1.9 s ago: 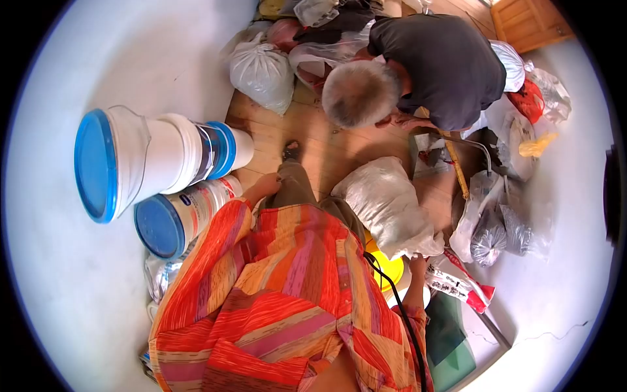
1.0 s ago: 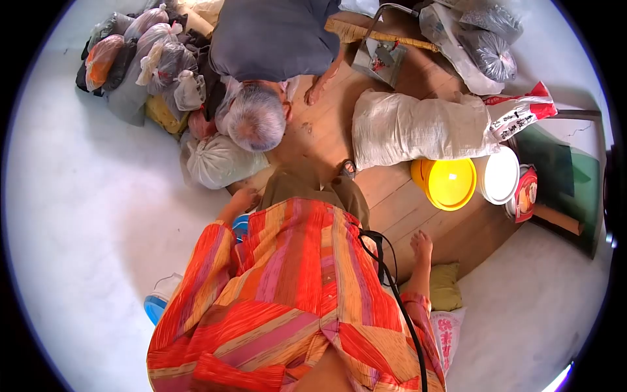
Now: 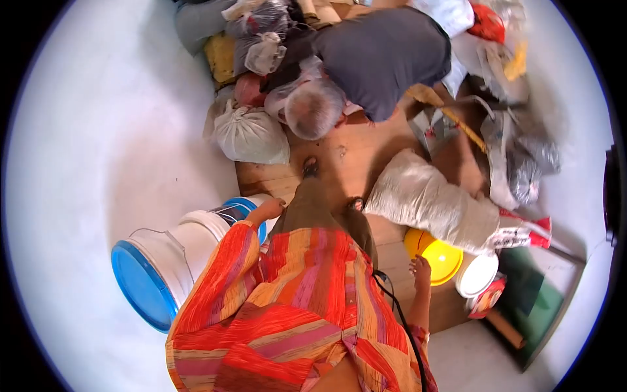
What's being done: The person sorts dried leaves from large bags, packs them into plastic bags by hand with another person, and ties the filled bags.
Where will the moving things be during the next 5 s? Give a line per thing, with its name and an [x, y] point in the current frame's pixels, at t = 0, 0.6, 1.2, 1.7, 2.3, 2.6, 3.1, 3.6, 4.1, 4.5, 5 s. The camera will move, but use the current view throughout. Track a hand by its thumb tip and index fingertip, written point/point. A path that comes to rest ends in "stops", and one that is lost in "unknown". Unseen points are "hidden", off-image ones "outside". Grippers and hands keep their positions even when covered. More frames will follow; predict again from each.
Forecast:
large translucent plastic bag: [286, 96] [286, 96] [306, 91] [306, 100] [308, 103] [308, 112] [305, 108] [306, 107] [307, 105] [310, 110] [312, 113]
left hand: [283, 208]/[283, 204] [303, 153]/[304, 154] [299, 125]/[298, 125] [299, 134]/[302, 136] [298, 136]/[301, 139] [295, 139]/[297, 143] [294, 141]/[297, 145] [295, 145]/[298, 146] [306, 138]/[306, 135] [313, 138]/[314, 133] [310, 134]/[311, 132]
right hand: [417, 259]/[415, 255] [353, 168]/[353, 166] [334, 118]/[333, 120] [338, 122]/[339, 121] [336, 127]/[337, 126] [335, 134]/[337, 135] [335, 135]/[337, 135] [335, 125]/[335, 124] [335, 114]/[335, 114] [334, 119]/[334, 119] [332, 119]/[331, 118]

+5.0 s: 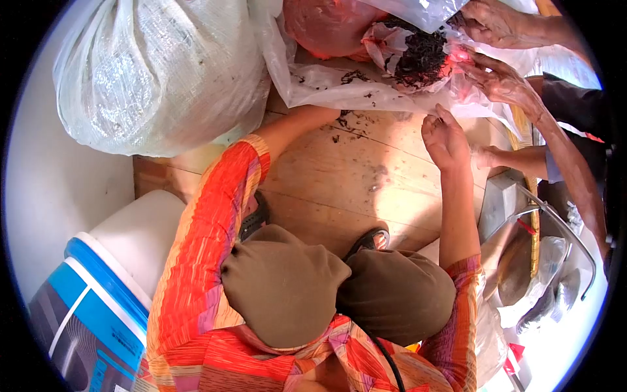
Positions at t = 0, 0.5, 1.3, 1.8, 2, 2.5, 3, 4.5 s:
handful of dark dried leaves: [347, 121] [350, 122] [363, 131] [365, 135] [374, 134] [392, 135] [387, 141] [398, 137]
left hand: [338, 100]/[342, 97] [336, 124]/[340, 104] [357, 136]/[362, 112] [363, 131]/[374, 114] [363, 133]/[373, 119] [380, 141]/[383, 129] [340, 134]/[344, 126] [335, 144]/[340, 136]
right hand: [440, 109]/[437, 107] [434, 108]/[430, 107] [418, 128]/[416, 119] [404, 137]/[401, 123] [389, 145]/[382, 139] [382, 120]/[370, 120] [378, 126]/[374, 128] [387, 119]/[384, 117]

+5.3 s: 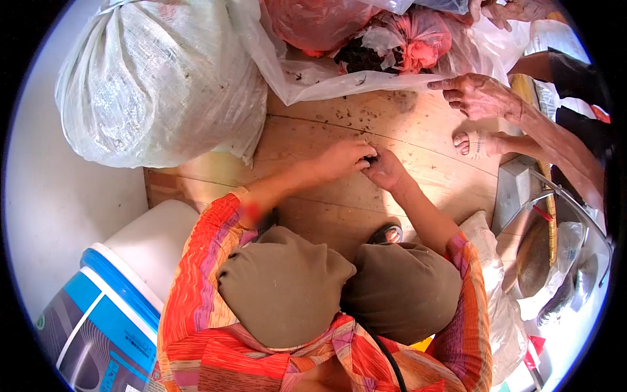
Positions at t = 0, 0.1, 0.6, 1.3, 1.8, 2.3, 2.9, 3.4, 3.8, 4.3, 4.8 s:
large translucent plastic bag: [367, 49] [367, 49] [367, 49] [367, 49] [367, 49] outside outside stops
handful of dark dried leaves: [370, 159] [369, 161] [365, 164] [373, 154] [362, 157] [452, 122] [444, 100] [435, 78] [444, 59] [422, 53] hidden
left hand: [369, 163]/[371, 157] [363, 146]/[363, 141] [349, 96]/[347, 81] [360, 131]/[351, 130] [340, 41]/[345, 31] [369, 109]/[376, 80] [351, 120]/[369, 103] [344, 117]/[367, 107] [347, 121]/[370, 112] [344, 120]/[367, 111] [344, 114]/[365, 107]
right hand: [372, 143]/[365, 143] [373, 147]/[367, 146] [367, 150]/[359, 151] [377, 137]/[374, 140] [363, 136]/[360, 143] [471, 101]/[453, 79] [461, 80]/[435, 66] [444, 60]/[428, 54] [456, 37]/[441, 32] [435, 37]/[418, 32] [449, 21]/[425, 18]

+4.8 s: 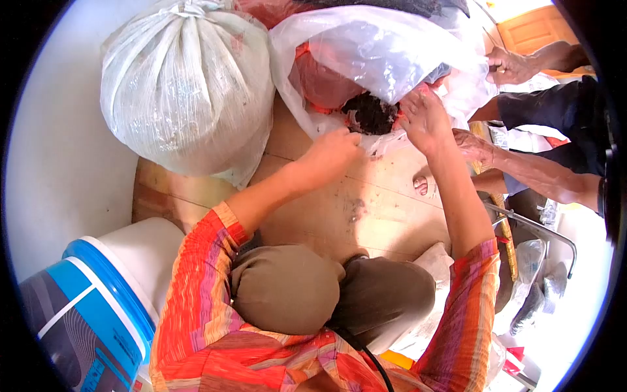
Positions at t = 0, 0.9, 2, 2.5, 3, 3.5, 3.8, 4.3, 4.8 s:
large translucent plastic bag: [372, 69] [396, 96] stops
left hand: [345, 155]/[359, 151] [420, 89]/[424, 56] unknown
right hand: [422, 94]/[406, 90] [555, 118]/[553, 99] unknown

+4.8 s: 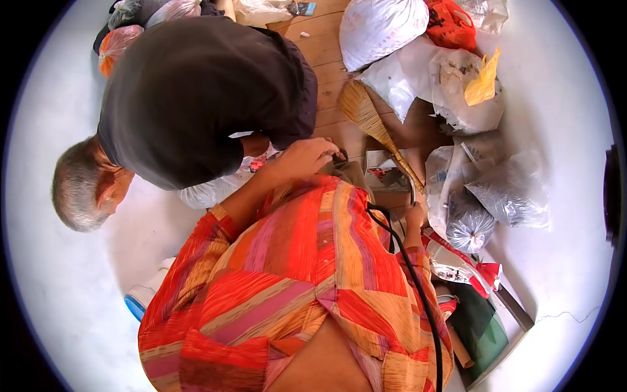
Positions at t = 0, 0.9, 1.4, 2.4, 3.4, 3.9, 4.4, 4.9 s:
left hand: [329, 157]/[335, 150] [335, 58]/[326, 63] [368, 41]/[365, 47] outside outside outside outside outside
right hand: [408, 204]/[415, 202] [436, 169]/[435, 167] [452, 51]/[455, 43] outside unknown

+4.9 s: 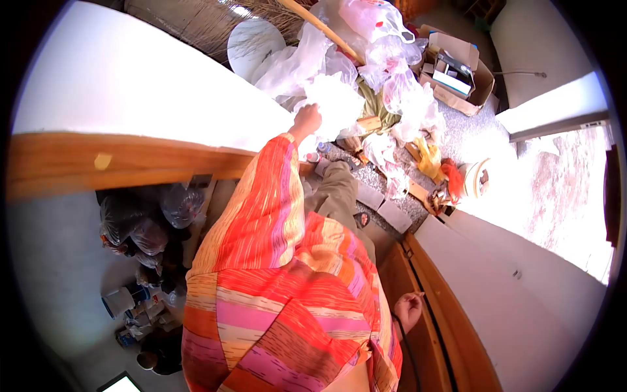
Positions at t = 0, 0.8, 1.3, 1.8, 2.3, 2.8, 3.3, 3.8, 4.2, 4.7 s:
small clear plastic bag with red print: hidden [319, 8] [319, 8] [311, 47] [367, 8] [450, 129] [411, 355] [383, 370] [397, 336] [390, 322]
left hand: [318, 115]/[317, 109] [303, 47]/[305, 44] [294, 94]/[294, 93] [298, 70]/[297, 65] outside/[363, 1] [436, 56]/[444, 59] [406, 307]/[427, 320] [400, 332]/[408, 331] [437, 246]/[444, 247] [413, 239]/[416, 245]
right hand: [417, 297]/[424, 293] [416, 169]/[414, 168] [312, 67]/[332, 81] [312, 88]/[311, 90] [349, 64]/[369, 65] [474, 182]/[467, 168] [406, 327]/[411, 314] [388, 329]/[398, 349] [375, 339]/[381, 333] [375, 335]/[381, 328]

